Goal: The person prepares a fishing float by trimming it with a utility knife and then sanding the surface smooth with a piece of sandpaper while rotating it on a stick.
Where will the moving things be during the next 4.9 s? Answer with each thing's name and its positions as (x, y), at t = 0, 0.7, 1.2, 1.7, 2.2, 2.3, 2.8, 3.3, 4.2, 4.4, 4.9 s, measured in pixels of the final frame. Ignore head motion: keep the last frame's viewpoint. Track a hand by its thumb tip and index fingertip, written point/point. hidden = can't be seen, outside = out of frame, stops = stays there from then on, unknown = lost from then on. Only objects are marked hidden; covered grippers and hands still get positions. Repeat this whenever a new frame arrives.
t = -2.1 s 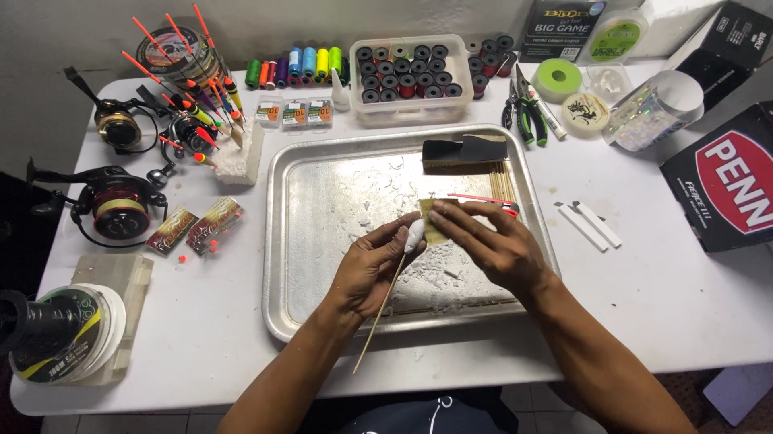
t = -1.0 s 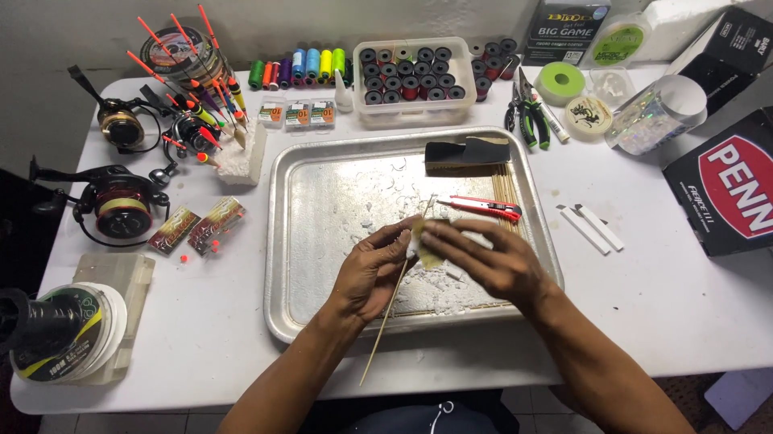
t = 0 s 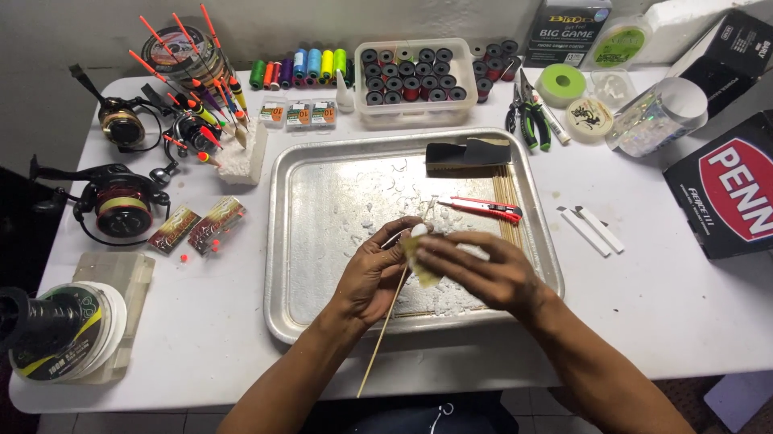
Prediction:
white foam float on a wooden stick: (418, 231) (418, 233) (417, 237) (413, 246) (416, 244) (412, 248) (417, 244) (423, 245) (416, 242) stops
small yellowish sandpaper piece: (419, 259) (416, 261) (416, 268) (431, 256) (445, 224) (433, 251) (449, 220) (456, 213) (432, 240) (437, 240) (457, 215)
right hand: (434, 261)/(416, 255) (429, 260)/(411, 258) (428, 271)/(409, 265) (444, 262)/(424, 254) (456, 229)/(441, 222) (444, 254)/(425, 247) (458, 226)/(442, 218) (466, 219)/(450, 212) (447, 244)/(428, 236) (454, 243)/(437, 233) (464, 221)/(450, 210)

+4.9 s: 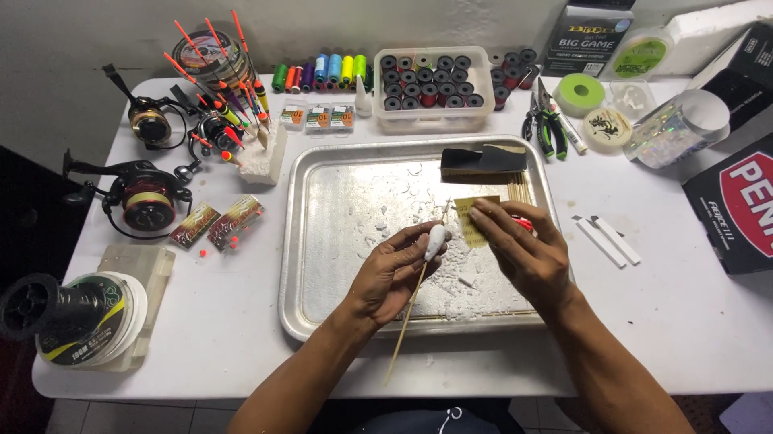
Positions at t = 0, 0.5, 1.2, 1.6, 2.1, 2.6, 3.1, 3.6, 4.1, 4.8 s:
white foam float on a wooden stick: (435, 241) (436, 242) (419, 227) (415, 221) (458, 257) (441, 251) stops
small yellowish sandpaper piece: (475, 219) (470, 221) (472, 210) (469, 213) (513, 187) (454, 239) (463, 244) (458, 246) (458, 255) (459, 226)
left hand: (425, 238)/(435, 225) (427, 240)/(436, 224) (411, 228)/(415, 205) (406, 226)/(407, 206) (449, 256)/(445, 251) (446, 253)/(448, 218) (452, 257)/(453, 223) (447, 258)/(449, 227) (437, 257)/(445, 235) (432, 249)/(442, 230)
right hand: (481, 225)/(468, 214) (479, 227)/(463, 215) (489, 217)/(474, 204) (483, 225)/(470, 211) (525, 198)/(514, 179) (462, 255)/(446, 243) (480, 253)/(456, 242) (474, 257)/(453, 247) (463, 263)/(454, 258) (473, 235)/(459, 230)

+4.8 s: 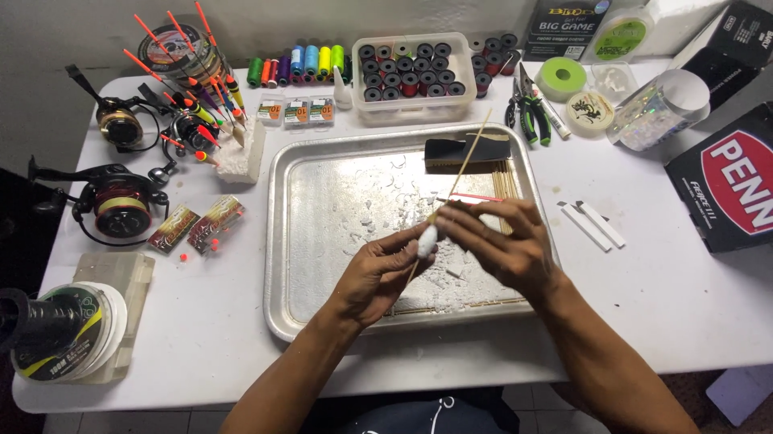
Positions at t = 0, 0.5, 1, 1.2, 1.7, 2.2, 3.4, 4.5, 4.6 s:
small yellowish sandpaper piece: (440, 219) (451, 212) (452, 208) (433, 225) (413, 251) (417, 253) (430, 240) (423, 242) (435, 222)
right hand: (454, 228)/(440, 223) (455, 228)/(441, 222) (454, 224)/(439, 217) (440, 240)/(425, 233) (429, 260)/(415, 255) (430, 257)/(417, 250) (443, 248)/(432, 240) (439, 249)/(426, 238) (452, 232)/(441, 219)

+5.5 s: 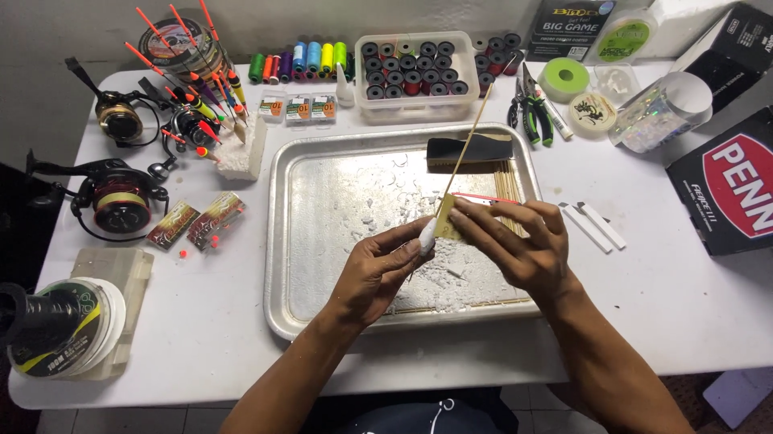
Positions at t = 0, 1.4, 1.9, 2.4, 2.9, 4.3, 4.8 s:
small yellowish sandpaper piece: (448, 218) (451, 238) (461, 231) (447, 251) (445, 253) (444, 245) (458, 228)
right hand: (463, 225)/(451, 213) (450, 237)/(435, 232) (459, 238)/(443, 230) (443, 255)/(427, 251) (438, 257)/(424, 254) (440, 251)/(425, 246) (455, 234)/(441, 229)

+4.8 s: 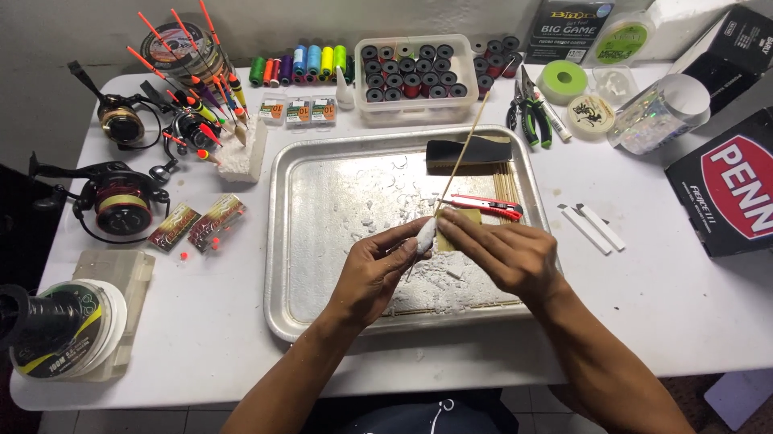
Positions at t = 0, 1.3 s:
small yellowish sandpaper piece: (457, 229) (440, 249)
right hand: (454, 235)/(439, 230) (437, 254)/(421, 249)

